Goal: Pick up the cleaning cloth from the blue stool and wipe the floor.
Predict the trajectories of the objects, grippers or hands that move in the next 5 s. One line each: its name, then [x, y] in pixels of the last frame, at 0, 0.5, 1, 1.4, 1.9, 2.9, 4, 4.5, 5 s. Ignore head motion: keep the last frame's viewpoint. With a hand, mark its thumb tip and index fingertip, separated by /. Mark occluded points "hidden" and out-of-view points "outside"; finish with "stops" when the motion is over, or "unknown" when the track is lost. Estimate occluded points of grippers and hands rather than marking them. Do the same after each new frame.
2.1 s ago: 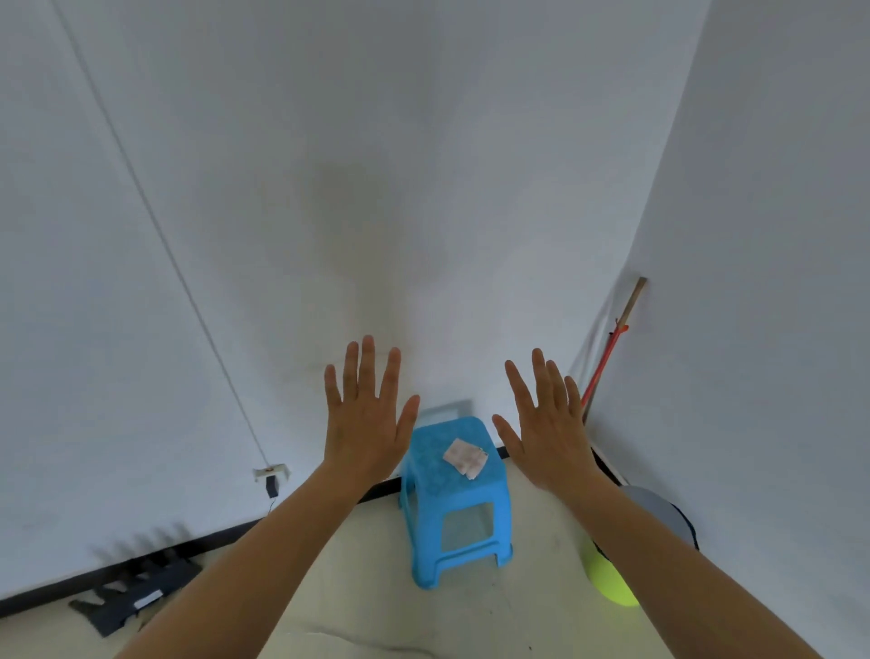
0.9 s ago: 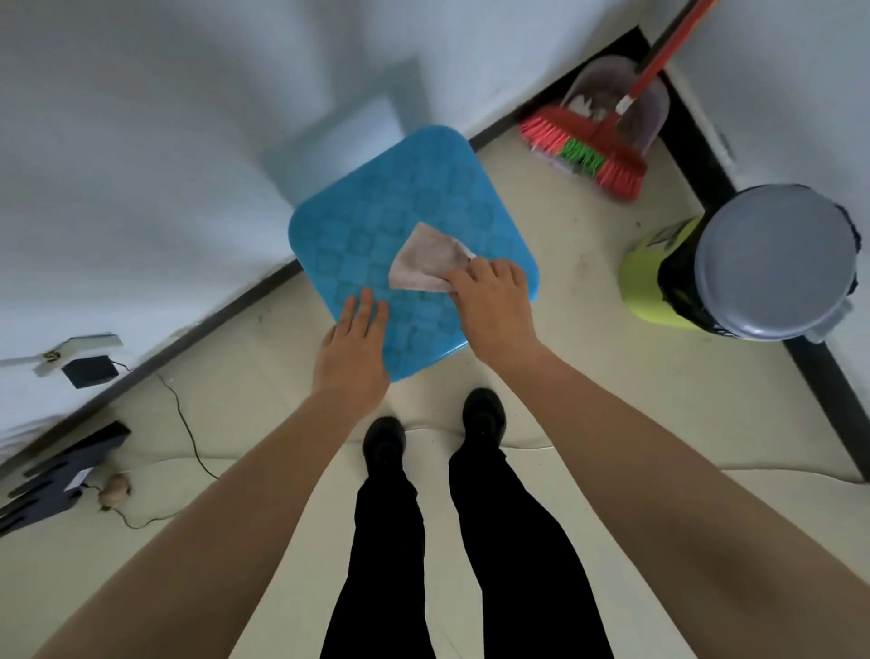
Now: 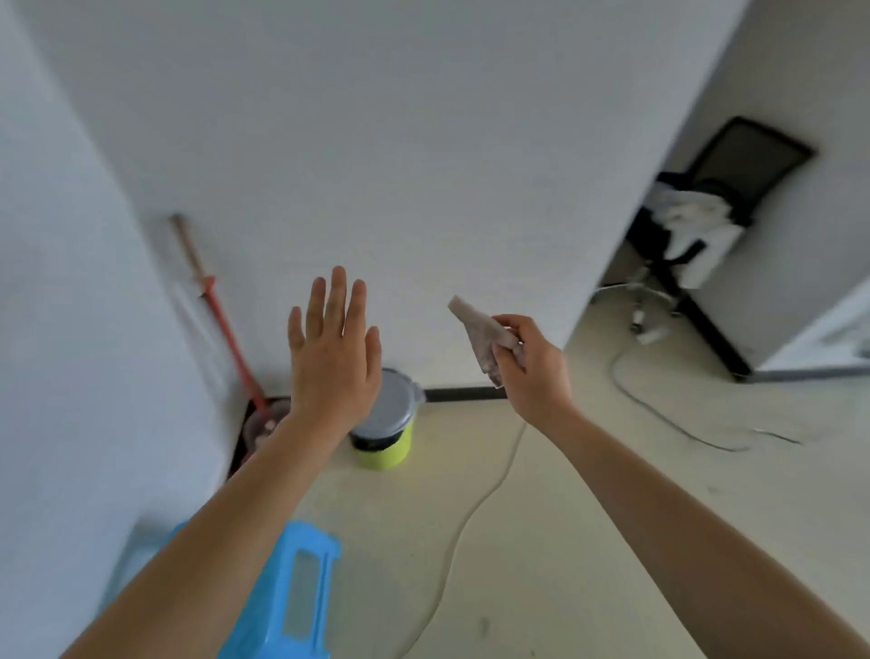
pale folded cleaning cloth: [487, 338] outside outside outside outside outside outside outside outside
left hand: [371, 331]/[357, 289] outside outside outside outside outside outside outside outside
right hand: [508, 347]/[492, 327] outside outside unknown

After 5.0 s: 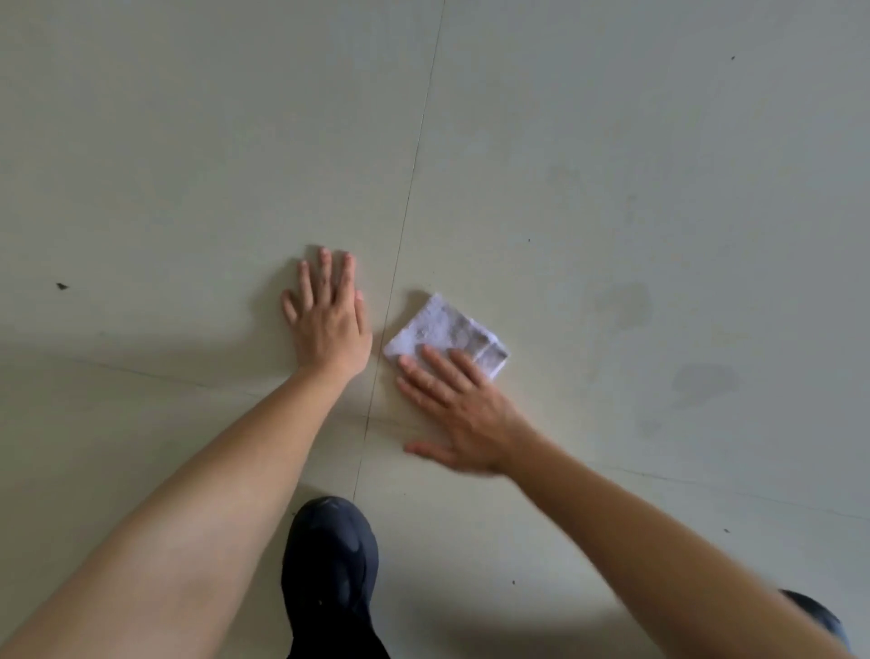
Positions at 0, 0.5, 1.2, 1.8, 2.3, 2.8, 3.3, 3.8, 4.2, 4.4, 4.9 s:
pale folded cleaning cloth: [446, 341] [455, 349] [440, 408] [437, 355] [437, 268] [480, 124] outside [537, 29] [561, 173] [511, 328] [575, 275]
left hand: [358, 299]/[348, 266] [352, 295]/[346, 258] [347, 293]/[341, 255] [344, 288]/[332, 253] [344, 196]/[334, 160] [373, 133]/[365, 96] [372, 133]/[365, 96] [371, 131]/[363, 96] [374, 131]/[368, 95] [378, 130]/[370, 95] [479, 198]/[472, 164]
right hand: [410, 441]/[404, 372] [424, 413]/[410, 366] [427, 485]/[405, 412] [417, 413]/[400, 354] [425, 321]/[406, 274] [461, 169]/[445, 130] [451, 23]/outside [522, 65]/[509, 37] [532, 210]/[526, 171] [506, 373]/[480, 340] [548, 316]/[540, 275]

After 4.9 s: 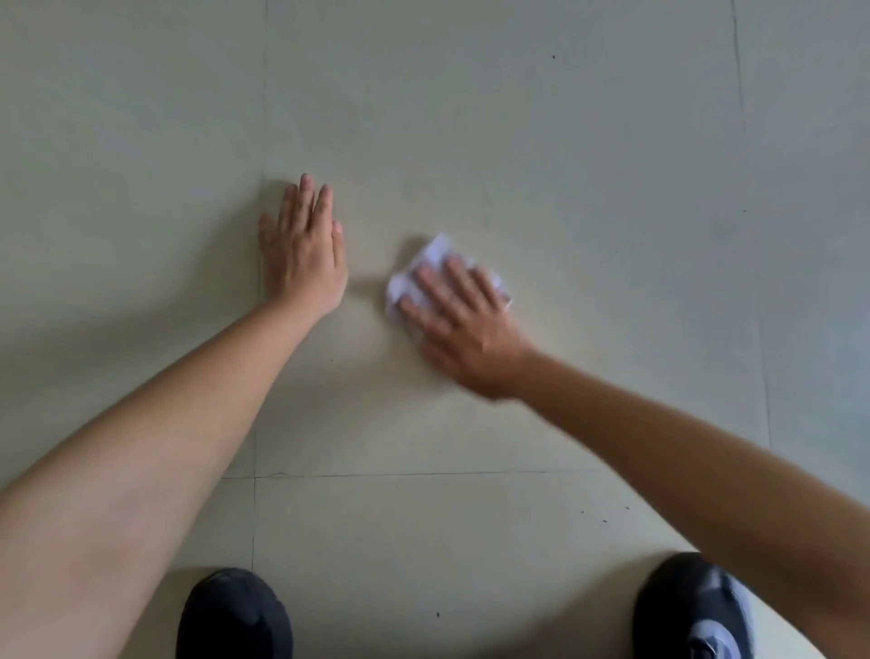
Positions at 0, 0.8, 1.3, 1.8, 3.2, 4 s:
pale folded cleaning cloth: [443, 289] [472, 236] [417, 29] [502, 142] [605, 251] [665, 431]
left hand: [333, 226]/[322, 192] [356, 162]/[338, 126] [337, 148]/[325, 118] [344, 147]/[329, 118] [404, 252]/[398, 214] [445, 280]/[441, 241]
right hand: [424, 335]/[410, 294] [462, 275]/[442, 243] [398, 61]/[383, 25] [481, 183]/[470, 146] [566, 266]/[581, 222] [612, 413]/[662, 389]

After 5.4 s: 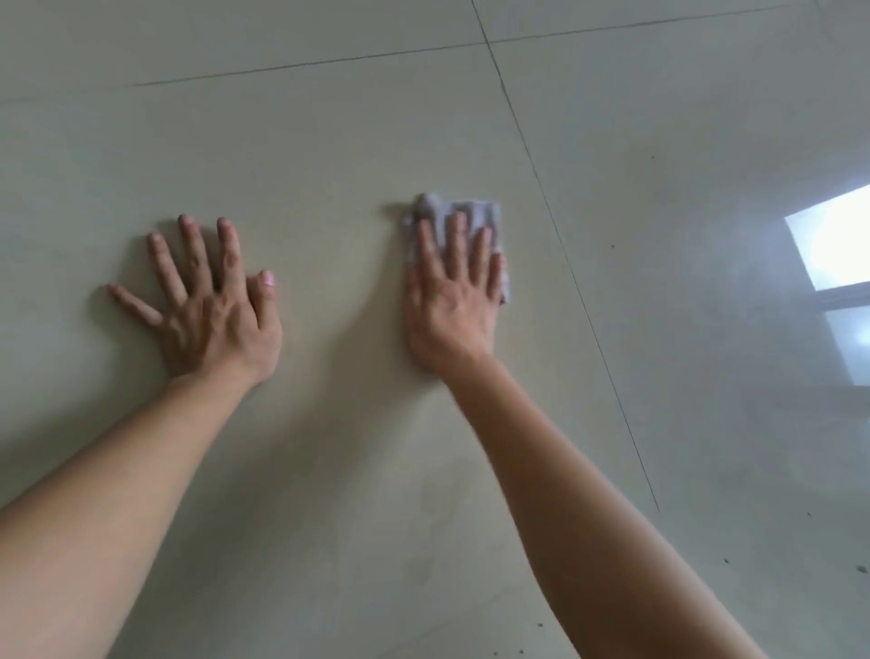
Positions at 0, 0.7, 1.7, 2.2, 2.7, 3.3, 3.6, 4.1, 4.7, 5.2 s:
pale folded cleaning cloth: [455, 250] [287, 115] [582, 314] [662, 221] [675, 127] [684, 236] [635, 370] [714, 305] [776, 402] [699, 294]
left hand: [261, 273]/[224, 227] [260, 283]/[219, 243] [311, 287]/[260, 259] [513, 290]/[481, 242] [510, 292]/[477, 246] [515, 294]/[481, 249] [520, 304]/[494, 254] [581, 345]/[576, 299] [578, 343]/[555, 309] [573, 295]/[551, 269]
right hand: [417, 265]/[432, 217] [255, 153]/[245, 106] [556, 352]/[549, 305] [623, 234]/[634, 196] [648, 143]/[649, 108] [669, 264]/[658, 224] [602, 401]/[602, 351] [686, 326]/[693, 286] [735, 415]/[758, 378] [680, 330]/[671, 291]

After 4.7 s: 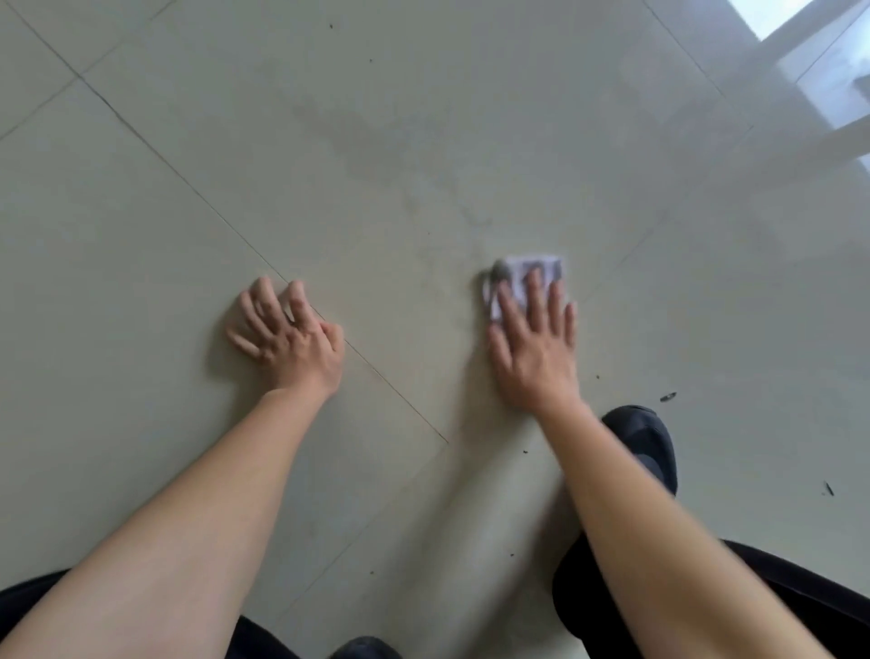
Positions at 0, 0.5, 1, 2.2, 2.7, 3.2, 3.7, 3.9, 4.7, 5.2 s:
pale folded cleaning cloth: [526, 294] [409, 229] [323, 87] outside [380, 145] [548, 264] [719, 111] [645, 84] [434, 22] outside
left hand: [318, 331]/[297, 304] [290, 291]/[267, 273] [229, 218]/[180, 189] [229, 220]/[185, 196] [237, 220]/[189, 197] [324, 185]/[273, 158] [400, 129]/[356, 91] [394, 126]/[358, 90] [385, 134]/[356, 96] [388, 134]/[356, 96]
right hand: [494, 322]/[506, 277] [403, 275]/[388, 236] [300, 123]/[295, 73] outside [378, 192]/[364, 157] [511, 292]/[523, 251] [682, 131]/[702, 101] [607, 95]/[632, 63] [414, 66]/[404, 24] outside

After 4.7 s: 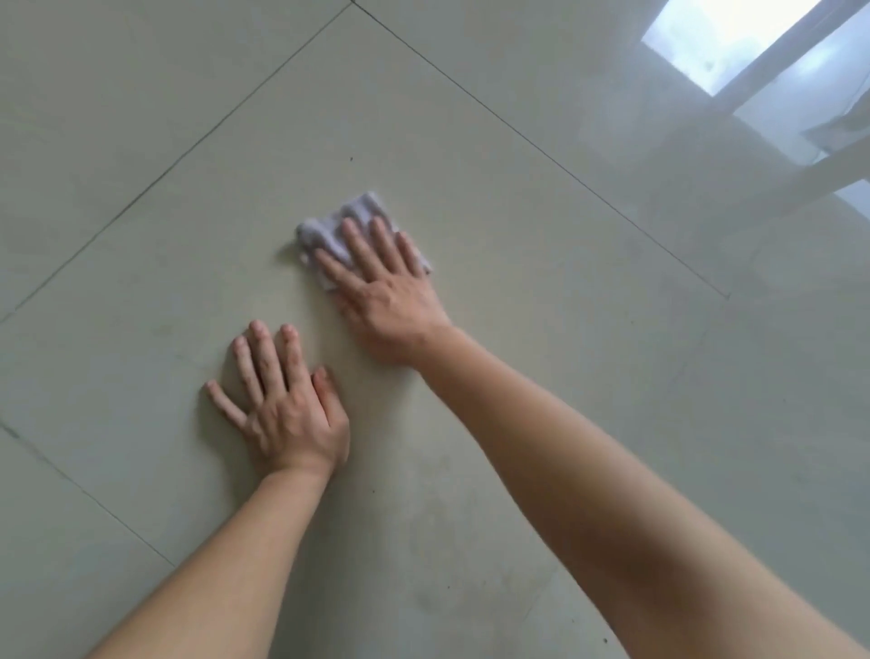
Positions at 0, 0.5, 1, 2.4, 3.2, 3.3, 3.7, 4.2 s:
pale folded cleaning cloth: [359, 245] [457, 162] [491, 128] [660, 232] [714, 210] [733, 181] [756, 129] [662, 168]
left hand: [315, 374]/[279, 333] [317, 373]/[278, 332] [238, 266]/[177, 256] [246, 275]/[180, 263] [561, 253]/[502, 219] [561, 256]/[502, 222] [556, 261]/[500, 228] [554, 259]/[496, 230]
right hand: [341, 294]/[326, 249] [422, 189]/[430, 145] [461, 157]/[467, 121] [623, 256]/[638, 217] [681, 239]/[686, 202] [702, 206]/[705, 170] [716, 163]/[719, 130] [659, 212]/[632, 173]

